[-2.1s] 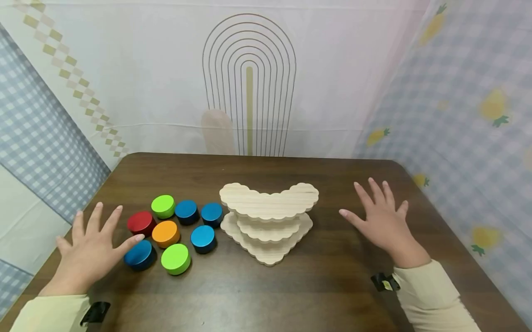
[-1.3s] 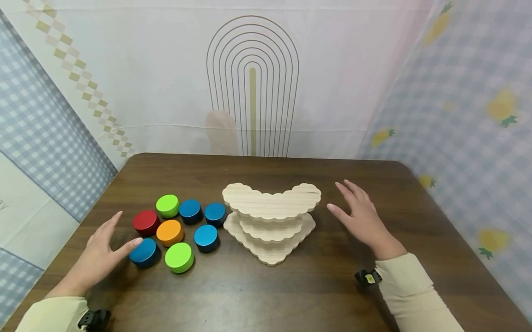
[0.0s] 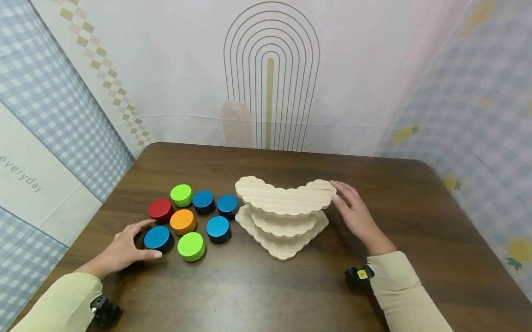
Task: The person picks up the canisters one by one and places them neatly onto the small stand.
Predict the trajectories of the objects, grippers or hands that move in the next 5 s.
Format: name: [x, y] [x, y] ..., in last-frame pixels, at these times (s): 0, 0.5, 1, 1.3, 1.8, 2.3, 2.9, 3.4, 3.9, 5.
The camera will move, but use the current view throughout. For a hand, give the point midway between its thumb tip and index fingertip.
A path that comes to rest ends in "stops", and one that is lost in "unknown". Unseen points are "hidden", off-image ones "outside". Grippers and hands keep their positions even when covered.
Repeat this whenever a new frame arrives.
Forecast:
blue round canister: [159, 241] [159, 240] [154, 238] [154, 227] [180, 210] [209, 192] [257, 183] [291, 184] [312, 184] [323, 188]
left hand: [160, 237] [164, 239] [160, 239] [161, 228] [185, 211] [215, 194] [262, 186] [295, 187] [316, 187] [324, 191]

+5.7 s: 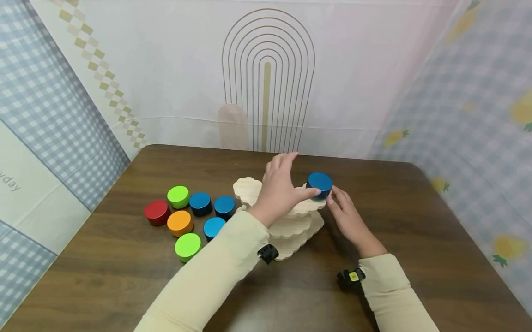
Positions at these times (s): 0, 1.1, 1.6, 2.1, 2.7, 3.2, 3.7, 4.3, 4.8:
red round canister: [158, 212] [158, 212] [158, 212] [158, 212] [158, 212] [158, 212] [157, 210] [155, 205] [160, 195]
left hand: [310, 171] [193, 166] [148, 174] [145, 187] [152, 200] [159, 207] [162, 210] [159, 206] [164, 196]

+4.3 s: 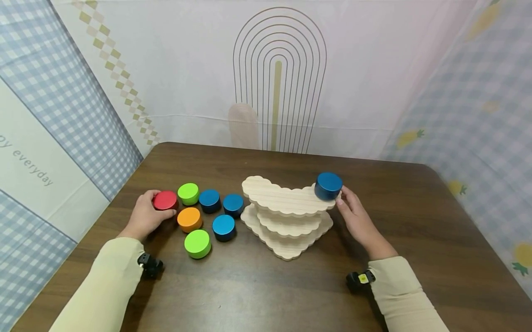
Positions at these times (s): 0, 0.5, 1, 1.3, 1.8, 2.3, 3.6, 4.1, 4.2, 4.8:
red round canister: [165, 202] [171, 192] [188, 185] [201, 182] [234, 180] [269, 183] [312, 191] [310, 192] stops
left hand: [170, 202] [175, 193] [192, 186] [205, 183] [239, 181] [273, 185] [312, 194] [311, 194] [311, 193] [283, 183]

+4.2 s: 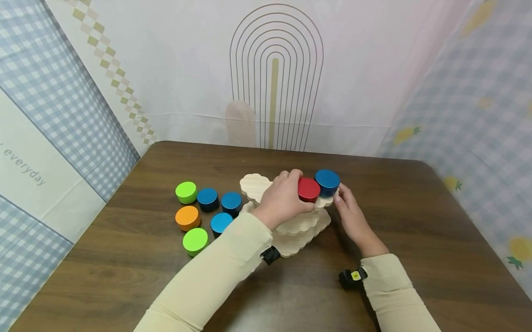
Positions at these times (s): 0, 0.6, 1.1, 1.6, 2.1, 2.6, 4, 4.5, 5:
lime green round canister: [186, 193] [186, 193] [186, 193] [186, 193] [186, 193] [186, 193] [187, 191] [184, 190] [178, 180]
left hand: [309, 190] [281, 181] [240, 174] [205, 172] [186, 176] [183, 183] [190, 192] [186, 190] [180, 181]

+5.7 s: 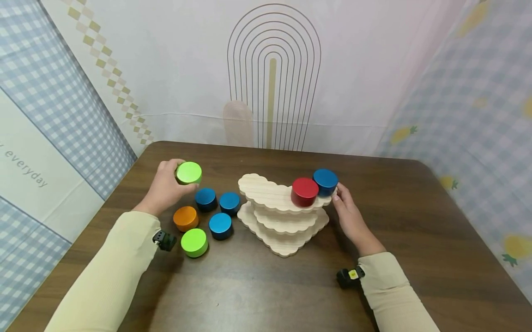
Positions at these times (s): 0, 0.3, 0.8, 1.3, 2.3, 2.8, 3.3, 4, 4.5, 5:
lime green round canister: [189, 174] [200, 173] [224, 177] [246, 180] [275, 188] [280, 191] stops
left hand: [193, 175] [203, 175] [229, 178] [251, 181] [278, 190] [282, 193] [281, 191] [265, 173] [234, 173] [207, 179]

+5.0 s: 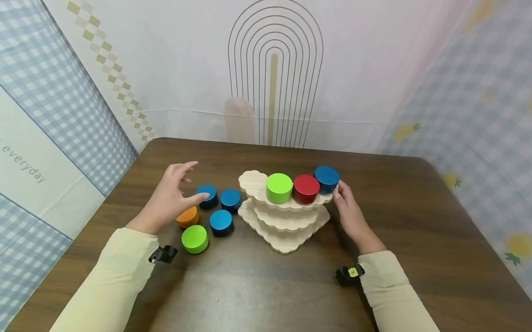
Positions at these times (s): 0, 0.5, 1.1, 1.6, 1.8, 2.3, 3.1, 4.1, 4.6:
orange round canister: [188, 217] [188, 217] [188, 217] [188, 217] [186, 216] [186, 216] [183, 201] [219, 184] [233, 181]
left hand: [205, 178] [193, 190] [193, 204] [193, 211] [193, 213] [191, 215] [191, 200] [225, 183] [240, 181]

